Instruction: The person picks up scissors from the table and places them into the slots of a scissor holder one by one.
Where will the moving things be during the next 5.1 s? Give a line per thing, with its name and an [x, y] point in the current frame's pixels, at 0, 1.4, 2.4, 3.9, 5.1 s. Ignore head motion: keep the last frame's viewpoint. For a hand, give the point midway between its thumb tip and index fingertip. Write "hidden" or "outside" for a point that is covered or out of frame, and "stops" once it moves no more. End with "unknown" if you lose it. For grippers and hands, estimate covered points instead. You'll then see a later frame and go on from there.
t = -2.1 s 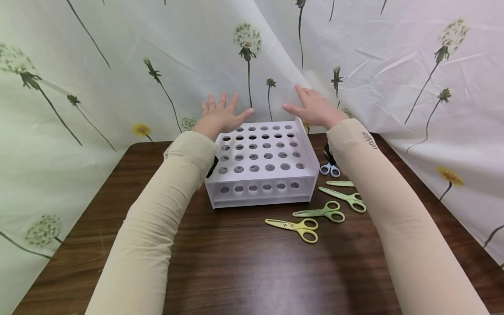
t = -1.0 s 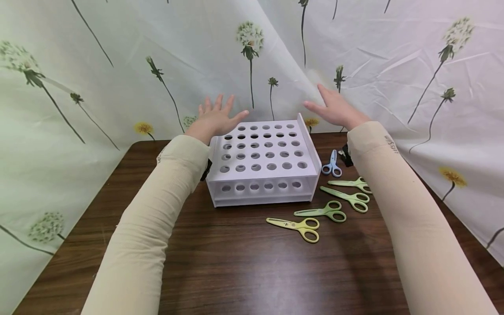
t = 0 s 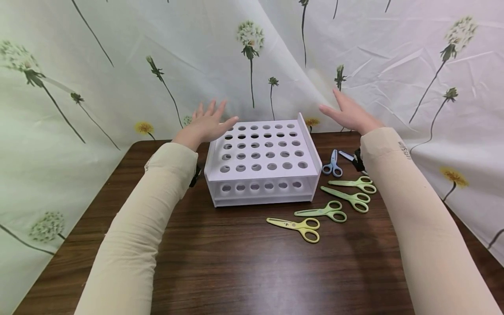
left hand: [221, 108] [210, 126] [208, 134] [206, 141] unknown
right hand: [317, 95] [332, 105] [340, 114] [332, 141] [325, 158]

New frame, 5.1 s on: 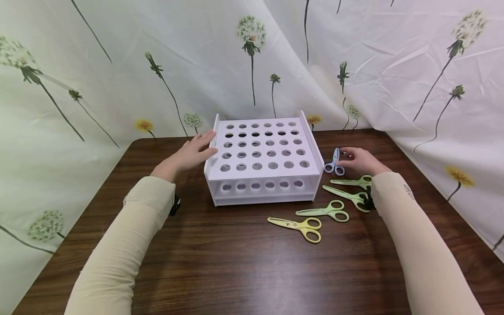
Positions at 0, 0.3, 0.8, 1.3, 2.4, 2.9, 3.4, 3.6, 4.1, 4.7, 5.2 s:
light blue scissors: [335, 163] [335, 163] [335, 163] [335, 163] [335, 163] [335, 163] [336, 163] [337, 161] [340, 155] [343, 138] [345, 127]
right hand: [327, 157] [327, 159] [326, 162] [327, 165] [326, 174] [326, 175] [326, 175] [328, 174] [332, 165] [337, 145] [342, 131]

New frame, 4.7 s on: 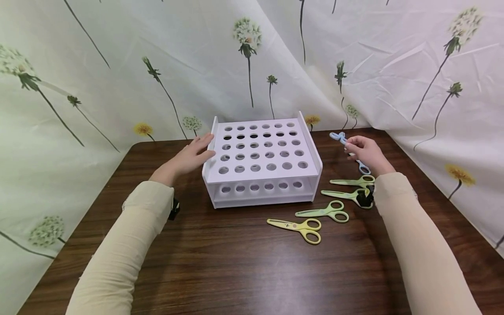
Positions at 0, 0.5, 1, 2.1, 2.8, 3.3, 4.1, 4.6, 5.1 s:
light blue scissors: [341, 138] [342, 127] [337, 113] [323, 109] [317, 115] [315, 121] [310, 127] [308, 131] [304, 135]
right hand: [335, 145] [339, 131] [340, 114] [333, 99] [327, 105] [322, 111] [317, 116] [314, 120] [310, 125]

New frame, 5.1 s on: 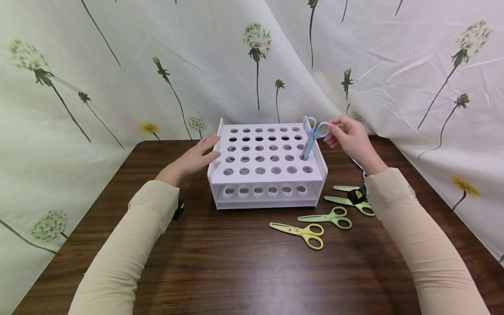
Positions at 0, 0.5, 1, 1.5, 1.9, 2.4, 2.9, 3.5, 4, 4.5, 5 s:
light blue scissors: [311, 139] [308, 143] [307, 146] [306, 149] [305, 151] stops
right hand: [317, 129] [312, 132] [310, 136] [308, 139] [306, 142] [306, 144] [305, 147] [316, 143] [328, 143] [342, 146] [350, 152]

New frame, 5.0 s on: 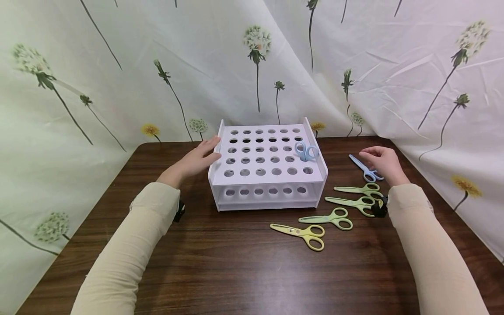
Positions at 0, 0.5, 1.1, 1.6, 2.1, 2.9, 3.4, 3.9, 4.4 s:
light blue scissors: [365, 169] [365, 169] [365, 169] [365, 169] [365, 168] [367, 167] [369, 160] [366, 153] [360, 141]
right hand: [350, 153] [356, 162] [358, 173] [357, 176] [355, 179] [363, 171] [369, 160] [368, 148] [364, 133]

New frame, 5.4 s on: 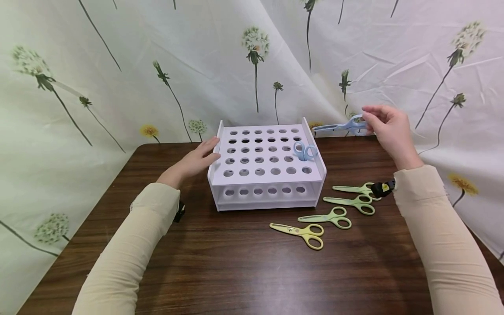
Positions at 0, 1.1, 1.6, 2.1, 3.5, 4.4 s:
light blue scissors: [346, 127] [314, 133] [306, 137] [298, 141] [284, 145] [278, 150]
right hand: [351, 112] [320, 119] [309, 123] [299, 125] [277, 136] [268, 144]

